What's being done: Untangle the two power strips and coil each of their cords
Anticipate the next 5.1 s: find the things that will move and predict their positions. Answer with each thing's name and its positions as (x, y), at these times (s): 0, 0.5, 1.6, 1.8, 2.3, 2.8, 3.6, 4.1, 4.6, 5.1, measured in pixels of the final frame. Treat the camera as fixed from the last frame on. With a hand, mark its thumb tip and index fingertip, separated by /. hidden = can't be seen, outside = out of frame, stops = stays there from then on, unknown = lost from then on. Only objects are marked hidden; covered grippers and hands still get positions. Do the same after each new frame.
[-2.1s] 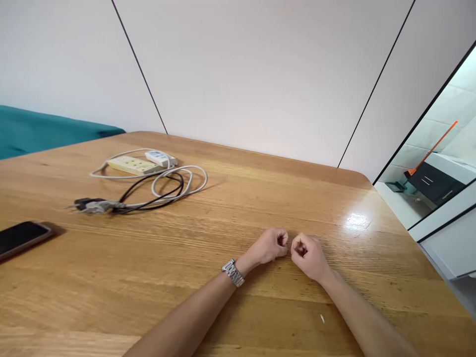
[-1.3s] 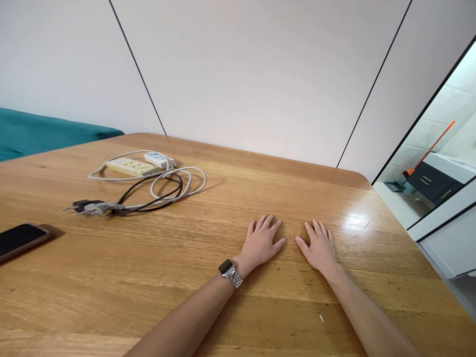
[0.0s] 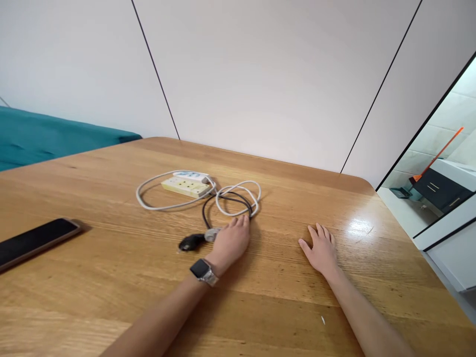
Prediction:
yellow power strip with black cord: (187, 186) (234, 209) stops
white power strip with white cord: (191, 176) (238, 195) (236, 197) (237, 196) (237, 196) (236, 195) (238, 196) (236, 196) (239, 197) (242, 196)
left hand: (239, 227)/(243, 215) (276, 235)/(273, 244) (267, 263)/(275, 261) (270, 258)/(273, 254) (263, 268)/(270, 259) (258, 306)/(276, 267) (280, 248)/(282, 238) (285, 245)/(287, 238) (275, 244)/(282, 237) (285, 237)/(283, 234)
right hand: (303, 239)/(309, 227) (310, 237)/(307, 229) (316, 240)/(311, 237) (315, 241)/(310, 243) (290, 262)/(291, 271) (299, 243)/(304, 258) (302, 247)/(298, 256) (313, 213)/(309, 209) (314, 214)/(313, 220) (319, 218)/(313, 226)

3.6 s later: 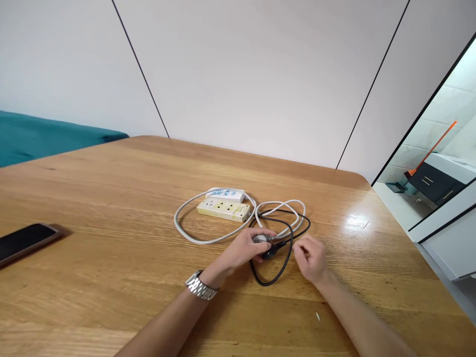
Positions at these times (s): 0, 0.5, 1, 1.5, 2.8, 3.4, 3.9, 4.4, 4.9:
white power strip with white cord: (225, 194) (225, 195) (230, 196) (232, 195) (232, 196) (231, 195) (239, 198) (251, 201) (250, 201)
left hand: (274, 247)/(276, 237) (279, 244)/(282, 236) (269, 242)/(276, 235) (278, 235)/(277, 232) (277, 257)/(290, 237) (265, 226)/(253, 246) (285, 283)/(292, 228) (279, 270)/(298, 251) (283, 246)/(283, 224)
right hand: (297, 245)/(293, 254) (308, 210)/(304, 206) (309, 211)/(308, 217) (314, 215)/(308, 223) (295, 234)/(290, 238) (309, 224)/(318, 239) (323, 216)/(343, 225) (319, 228)/(339, 239) (364, 190)/(359, 209)

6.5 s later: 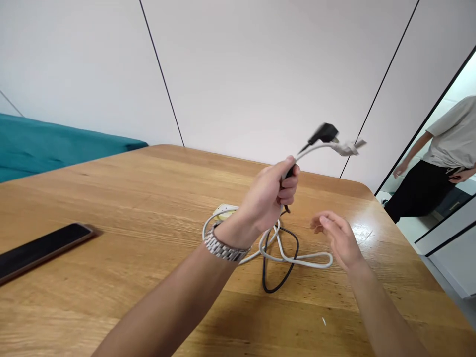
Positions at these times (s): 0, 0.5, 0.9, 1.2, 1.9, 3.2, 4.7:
yellow power strip with black cord: (228, 212) (239, 213) (248, 214) (235, 214) (249, 212) (167, 209) (166, 208)
white power strip with white cord: (264, 208) (266, 209) (262, 206) (259, 203) (267, 205) (195, 193) (193, 193)
left hand: (300, 153)/(296, 175) (244, 135)/(245, 145) (252, 146)/(255, 162) (334, 204)/(328, 221) (257, 221)/(274, 199) (242, 212)/(248, 200) (289, 236)/(295, 228)
right hand: (317, 219)/(312, 221) (289, 261)/(291, 267) (320, 218)/(318, 224) (368, 219)/(324, 217) (415, 202)/(416, 214) (386, 236)/(390, 241) (377, 237)/(377, 233)

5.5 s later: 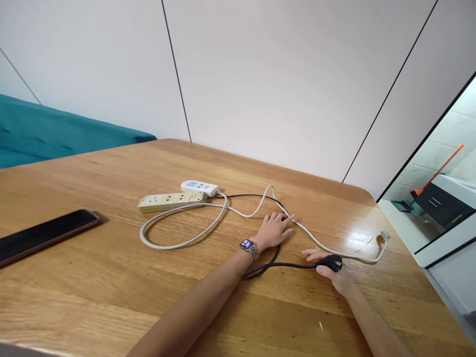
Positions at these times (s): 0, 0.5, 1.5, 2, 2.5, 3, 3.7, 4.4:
left hand: (291, 230)/(295, 217) (292, 234)/(292, 232) (320, 273)/(316, 273) (325, 243)/(321, 249) (285, 195)/(273, 194) (277, 191)/(284, 184) (294, 228)/(296, 219) (244, 216)/(238, 206)
right hand: (317, 268)/(308, 262) (305, 279)/(297, 258) (320, 242)/(327, 237) (318, 248)/(323, 232) (332, 245)/(333, 233) (330, 244)/(334, 232) (313, 250)/(315, 234) (312, 251)/(312, 238)

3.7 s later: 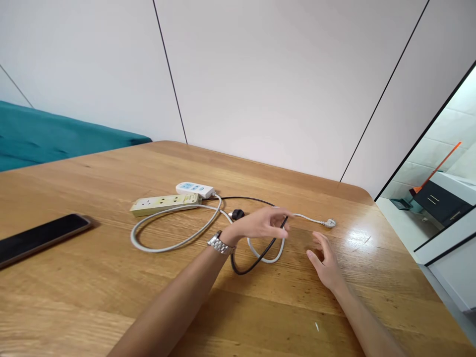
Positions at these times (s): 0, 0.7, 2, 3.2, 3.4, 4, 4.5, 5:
yellow power strip with black cord: (166, 204) (166, 204) (165, 204) (281, 192) (256, 198) (249, 209) (247, 211) (244, 216)
white power strip with white cord: (195, 189) (195, 189) (195, 189) (195, 189) (263, 194) (257, 190) stops
left hand: (288, 229)/(292, 219) (240, 218)/(235, 207) (241, 198)/(244, 191) (259, 119)/(261, 124) (239, 123)/(240, 128) (217, 169)/(218, 169) (237, 186)/(233, 178) (294, 227)/(294, 224)
right hand: (310, 250)/(312, 234) (309, 252)/(310, 238) (309, 250)/(307, 241) (328, 188)/(326, 192) (300, 207)/(300, 215) (289, 280)/(285, 269) (288, 205)/(285, 210) (307, 200)/(304, 204)

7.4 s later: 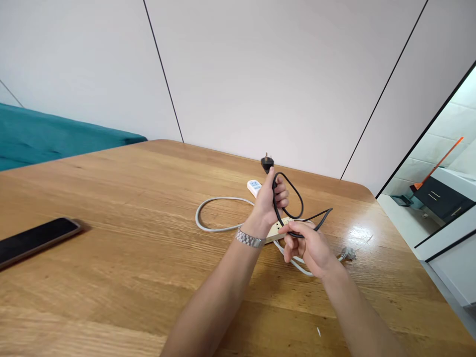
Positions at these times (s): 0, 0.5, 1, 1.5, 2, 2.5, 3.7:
yellow power strip with black cord: (278, 230) (297, 228) (340, 224) (376, 232) (382, 235) (331, 238) (295, 228)
left hand: (273, 162)/(278, 182) (184, 160)/(181, 168) (238, 156)/(241, 165) (334, 195)/(319, 210) (325, 188)/(330, 204) (302, 182)/(298, 192) (259, 160)/(258, 185)
right hand: (289, 222)/(281, 235) (349, 194)/(346, 198) (362, 192)/(359, 196) (356, 193)/(345, 190) (355, 197)/(339, 193) (310, 208)/(295, 215) (295, 250)/(300, 232)

